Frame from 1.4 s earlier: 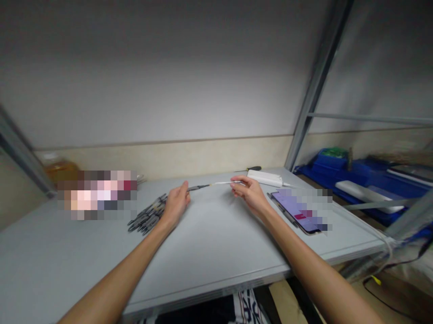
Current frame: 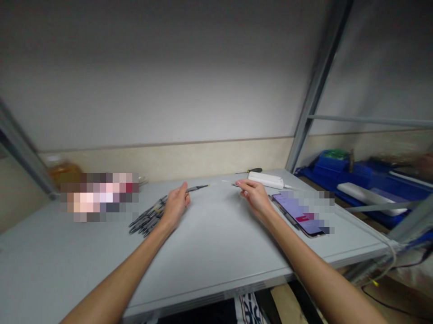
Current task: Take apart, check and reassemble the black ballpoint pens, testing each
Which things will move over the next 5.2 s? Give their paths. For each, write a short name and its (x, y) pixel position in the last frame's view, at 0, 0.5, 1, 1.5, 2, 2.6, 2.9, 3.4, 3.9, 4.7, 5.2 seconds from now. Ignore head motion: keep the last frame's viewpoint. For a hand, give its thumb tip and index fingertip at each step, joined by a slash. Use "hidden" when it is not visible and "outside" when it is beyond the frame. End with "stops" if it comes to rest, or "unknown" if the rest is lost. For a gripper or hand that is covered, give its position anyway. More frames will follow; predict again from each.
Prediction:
black ballpoint pen: (197, 188) (200, 188) (212, 193) (214, 194) (217, 197) (215, 194) (213, 193) (213, 194) (213, 198) (215, 196) (217, 194)
left hand: (187, 183)/(186, 202) (189, 183)/(187, 202) (197, 188)/(194, 205) (200, 190)/(197, 205) (206, 198)/(202, 197) (203, 195)/(199, 195) (202, 194)/(198, 195) (201, 194)/(197, 195) (204, 198)/(200, 199) (203, 199)/(207, 195) (208, 202)/(214, 197)
right hand: (236, 182)/(236, 184) (233, 185)/(233, 186) (227, 191)/(226, 191) (225, 193)/(224, 193) (230, 185)/(231, 206) (231, 185)/(231, 200) (226, 193)/(225, 190) (226, 193)/(224, 194) (225, 193)/(228, 205) (227, 194)/(228, 200) (231, 187)/(232, 191)

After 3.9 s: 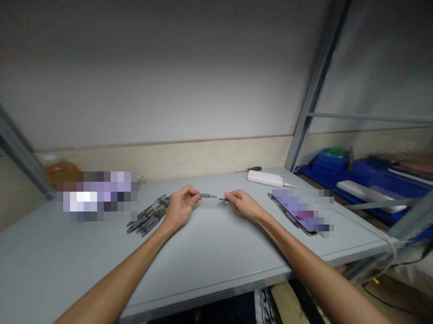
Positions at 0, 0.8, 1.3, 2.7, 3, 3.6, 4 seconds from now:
black ballpoint pen: (211, 196) (213, 194) (215, 192) (237, 192) (237, 191) (237, 189) (236, 193)
left hand: (202, 196)/(198, 198) (201, 197)/(205, 194) (206, 200)/(212, 195) (204, 207)/(205, 211) stops
right hand: (224, 192)/(226, 203) (226, 192)/(226, 199) (230, 185)/(230, 190) (243, 165)/(249, 176) (243, 164)/(248, 175) (242, 162)/(246, 174) (232, 170)/(228, 171)

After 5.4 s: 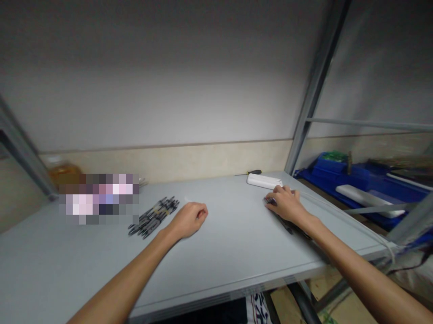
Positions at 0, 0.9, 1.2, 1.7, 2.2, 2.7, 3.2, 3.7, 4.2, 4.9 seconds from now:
black ballpoint pen: hidden (161, 218) (161, 218) (199, 217) (211, 209) (217, 199) (216, 203) (215, 212) (216, 206) (212, 202)
left hand: (206, 213)/(206, 219) (179, 207)/(183, 204) (178, 208)/(185, 205) (209, 211)/(214, 209) (204, 210)/(203, 211) (205, 202)/(205, 202) (209, 205)/(212, 200) (206, 208)/(207, 211) (216, 211)/(215, 209) (206, 201)/(207, 206)
right hand: (269, 203)/(267, 200) (235, 211)/(233, 206) (226, 216)/(223, 211) (211, 220)/(209, 211) (223, 207)/(222, 208) (233, 197)/(233, 203) (223, 206)/(226, 211) (216, 214)/(221, 217) (226, 207)/(227, 208) (221, 205)/(225, 209)

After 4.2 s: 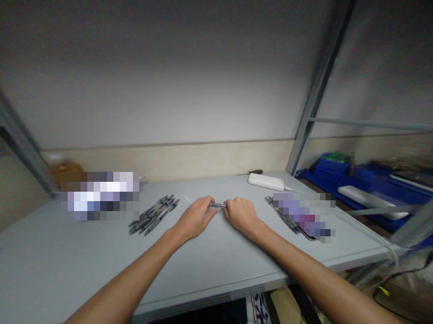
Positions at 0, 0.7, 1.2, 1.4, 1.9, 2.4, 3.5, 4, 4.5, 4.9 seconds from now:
black ballpoint pen: (217, 205) (213, 201) (214, 197) (213, 196) (214, 194) (205, 191) (213, 196) (217, 195) (215, 194) (213, 196)
left hand: (217, 210)/(216, 208) (207, 200)/(207, 205) (202, 193)/(200, 203) (198, 189)/(197, 205) (203, 195)/(202, 196) (193, 186)/(189, 202) (200, 191)/(199, 206) (205, 197)/(203, 196) stops
right hand: (226, 206)/(228, 208) (222, 204)/(226, 209) (228, 197)/(228, 202) (228, 198)/(226, 196) (229, 195)/(227, 193) (236, 188)/(235, 185) (230, 196)/(228, 192) (230, 191)/(229, 199) (228, 196)/(228, 194) (228, 196)/(229, 195)

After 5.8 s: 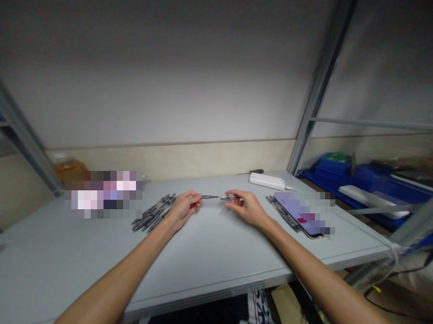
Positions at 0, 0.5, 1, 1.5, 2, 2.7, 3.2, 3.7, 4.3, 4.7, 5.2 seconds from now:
black ballpoint pen: (214, 197) (218, 197) (221, 199) (246, 188) (244, 187) (245, 187) (246, 184) (268, 202) (272, 206) (272, 206) hidden
left hand: (204, 196)/(200, 198) (208, 199)/(205, 199) (210, 200)/(207, 200) (215, 207)/(217, 205) (211, 208)/(213, 212) (209, 210)/(211, 214) stops
right hand: (226, 203)/(225, 198) (231, 195)/(233, 205) (233, 193)/(235, 205) (253, 167)/(248, 175) (249, 158)/(249, 173) (246, 161)/(249, 171) (243, 185)/(238, 178) (261, 197)/(261, 198) (264, 198)/(261, 197) (265, 200)/(257, 200) (270, 202)/(257, 200)

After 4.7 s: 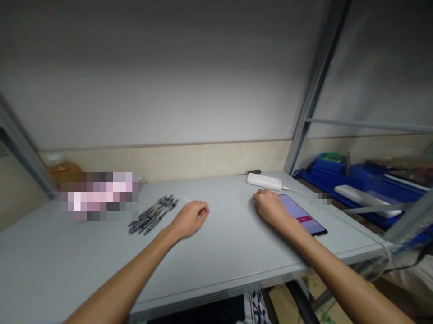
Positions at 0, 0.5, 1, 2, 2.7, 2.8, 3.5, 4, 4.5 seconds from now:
black ballpoint pen: (161, 217) (161, 217) (161, 218) (191, 214) (213, 201) (212, 202) (216, 213) (212, 212) (219, 207)
left hand: (206, 212)/(209, 217) (206, 213)/(209, 218) (192, 205)/(196, 201) (196, 207)/(202, 205) (205, 205)/(207, 203) (203, 205)/(205, 205) (207, 209)/(208, 212) (202, 213)/(204, 217) (214, 207)/(212, 215)
right hand: (262, 200)/(254, 201) (267, 203)/(254, 201) (253, 205)/(246, 202) (225, 212)/(218, 207) (224, 199)/(226, 207) (223, 200)/(226, 211) (212, 221)/(226, 230) (217, 206)/(219, 212) (222, 201)/(226, 206)

